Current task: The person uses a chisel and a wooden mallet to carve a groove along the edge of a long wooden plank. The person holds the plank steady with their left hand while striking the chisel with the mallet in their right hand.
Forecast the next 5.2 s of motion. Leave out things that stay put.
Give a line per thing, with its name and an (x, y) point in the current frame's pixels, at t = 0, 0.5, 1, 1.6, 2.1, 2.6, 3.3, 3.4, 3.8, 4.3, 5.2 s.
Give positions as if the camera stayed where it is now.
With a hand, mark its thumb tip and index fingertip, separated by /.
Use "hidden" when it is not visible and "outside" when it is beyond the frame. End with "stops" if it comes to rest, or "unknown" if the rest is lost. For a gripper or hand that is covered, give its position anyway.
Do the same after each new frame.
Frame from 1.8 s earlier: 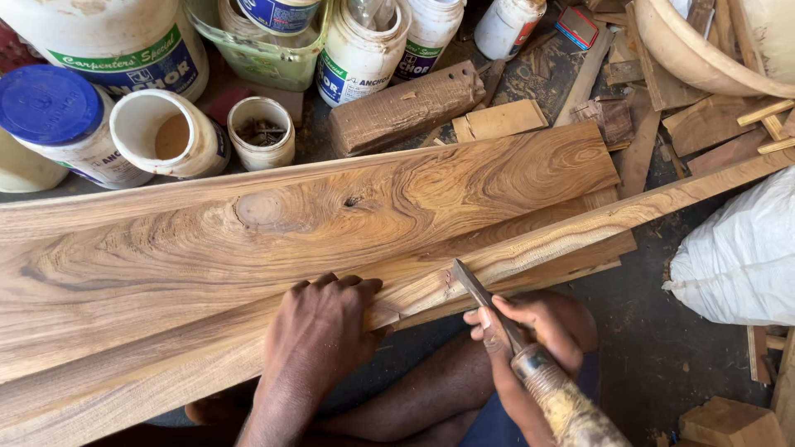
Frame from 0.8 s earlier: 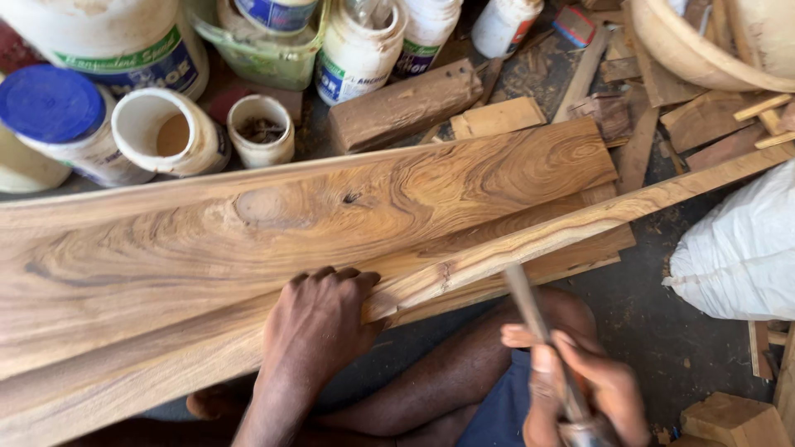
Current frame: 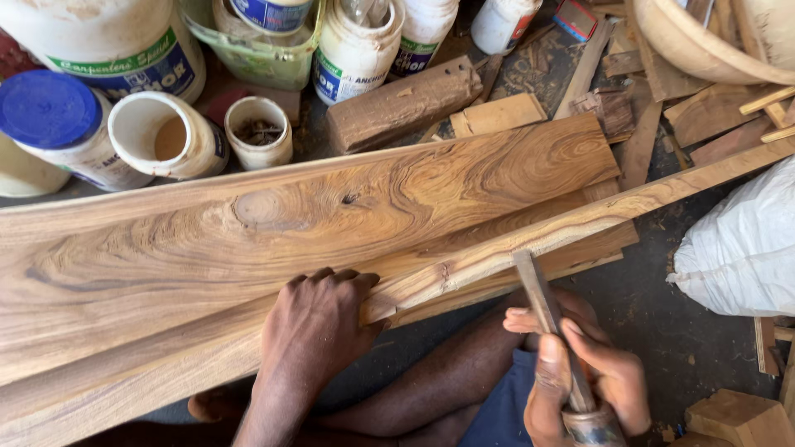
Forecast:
chisel with a long wooden handle: (576, 391) (531, 365) (522, 349) (532, 357) (544, 351) (565, 379) (547, 376) (580, 383) (594, 388) (541, 371) (552, 363)
right hand: (535, 309)/(508, 316) (489, 326)/(496, 301) (480, 300)/(488, 276) (498, 305)/(508, 293) (500, 296)/(509, 278) (529, 319)/(543, 302) (500, 325)/(507, 306) (539, 328)/(550, 311) (551, 322)/(552, 307) (524, 299)/(507, 296) (496, 306)/(506, 287)

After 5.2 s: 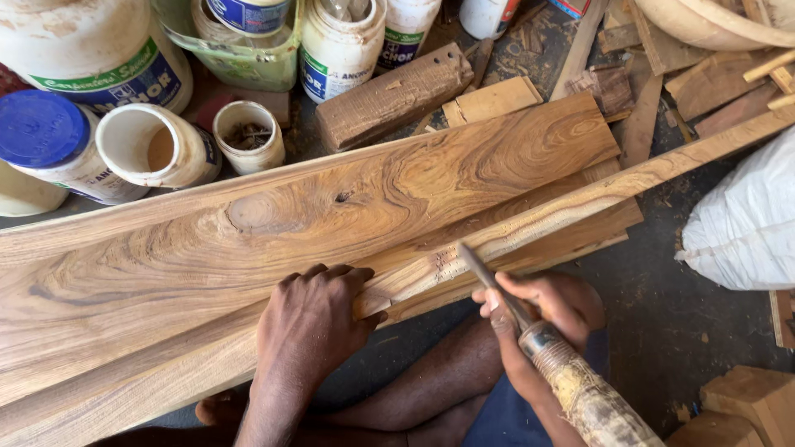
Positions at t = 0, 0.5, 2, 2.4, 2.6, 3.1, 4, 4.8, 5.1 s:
chisel with a long wooden handle: (550, 354) (575, 354) (563, 354) (570, 358) (570, 366) (548, 363) (573, 354) (569, 345) (568, 346)
right hand: (492, 298)/(501, 279) (531, 300)/(546, 283) (507, 296)/(514, 279) (519, 302)/(528, 283) (534, 307)/(546, 292) (497, 313)/(503, 292) (521, 294)/(529, 279) (513, 280)/(520, 260) (502, 279)/(510, 261)

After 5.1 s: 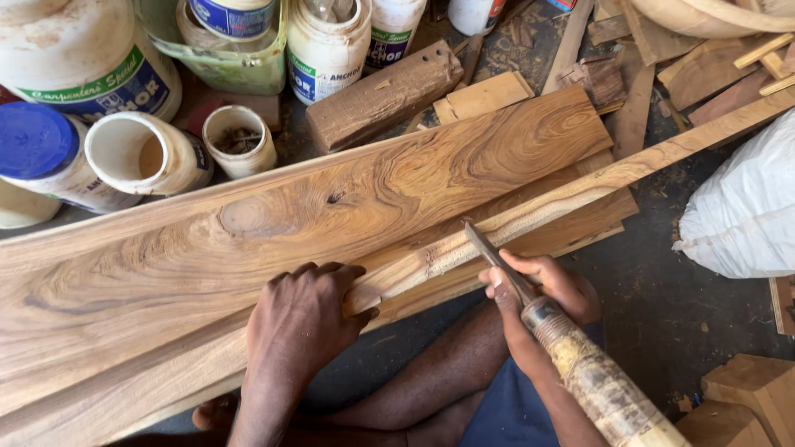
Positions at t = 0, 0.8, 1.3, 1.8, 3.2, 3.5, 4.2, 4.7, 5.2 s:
chisel with a long wooden handle: (562, 340) (574, 354) (600, 367) (586, 362) (572, 342) (574, 342) (578, 356) (583, 352) (586, 344)
right hand: (495, 275)/(503, 257) (511, 294)/(518, 274) (549, 296)/(553, 284) (540, 289)/(552, 271) (509, 269)/(519, 251) (505, 271)/(515, 252) (533, 287)/(534, 275) (512, 285)/(521, 267) (520, 272)/(527, 252)

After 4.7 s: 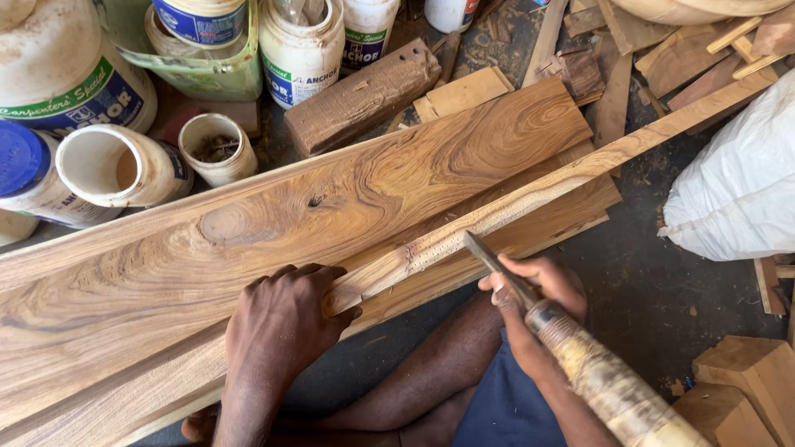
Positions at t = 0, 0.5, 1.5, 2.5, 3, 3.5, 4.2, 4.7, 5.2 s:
chisel with a long wooden handle: (568, 345) (570, 337) (571, 332) (586, 346) (566, 342) (575, 334) (582, 346) (605, 378) (654, 370)
long narrow-edged wooden plank: (393, 268) (390, 269) (399, 268) (395, 268) (396, 265) (395, 267) (399, 264) (420, 266) (457, 260)
left hand: (351, 316)/(333, 274) (353, 308)/(338, 265) (361, 313)/(344, 270) (357, 314)/(338, 271) (356, 317)/(335, 278) (358, 313)/(336, 273) (361, 313)/(339, 277) (388, 300)/(367, 268) (324, 250)/(316, 226)
right hand: (497, 280)/(505, 262) (503, 267)/(510, 246) (526, 260)/(538, 237) (533, 287)/(541, 264) (514, 276)/(522, 254) (498, 262)/(504, 242) (527, 270)/(537, 251) (571, 313)/(566, 300) (559, 338)/(546, 339)

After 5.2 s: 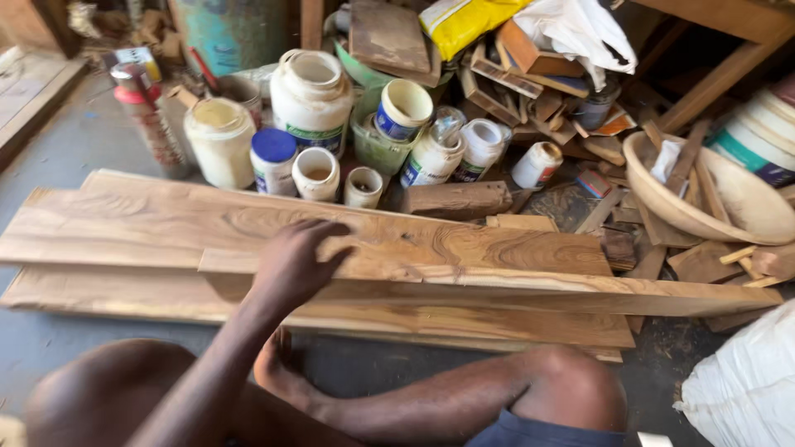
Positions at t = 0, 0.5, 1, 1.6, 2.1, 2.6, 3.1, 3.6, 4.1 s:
chisel with a long wooden handle: (656, 441) (487, 392) (452, 391) (508, 417) (479, 421) (511, 403) (465, 387) (453, 382) (478, 395)
long narrow-edged wooden plank: (466, 283) (466, 268) (453, 304) (447, 284) (430, 308) (431, 318) (424, 293) stops
left hand: (351, 252)/(348, 230) (351, 299)/(369, 281) (412, 367)/(466, 283) (413, 314)/(436, 275) (381, 351)/(399, 286) (405, 400)/(421, 343) (347, 345)/(322, 317) (338, 338)/(324, 308) (330, 339)/(319, 319)
right hand: (561, 388)/(548, 388) (505, 378)/(484, 370) (488, 365)/(475, 353) (526, 421)/(512, 398) (489, 424)/(493, 402) (528, 418)/(528, 404) (430, 345)/(438, 340) (455, 371)/(452, 351) (463, 346)/(456, 328)

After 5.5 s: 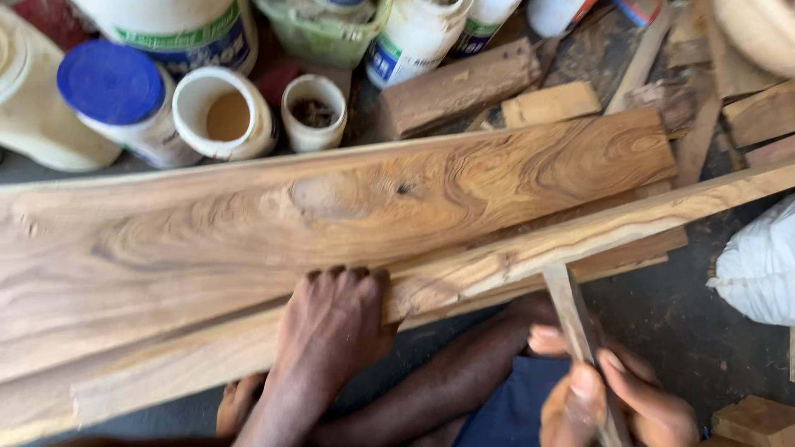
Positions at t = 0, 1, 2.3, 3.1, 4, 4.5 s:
chisel with a long wooden handle: (591, 379) (563, 387) (577, 386) (598, 394) (569, 389) (586, 394)
right hand: (559, 351)/(550, 334) (528, 340)/(519, 320) (533, 330)/(549, 311) (536, 331)/(542, 310) (522, 325)/(535, 305) (576, 327)/(540, 309)

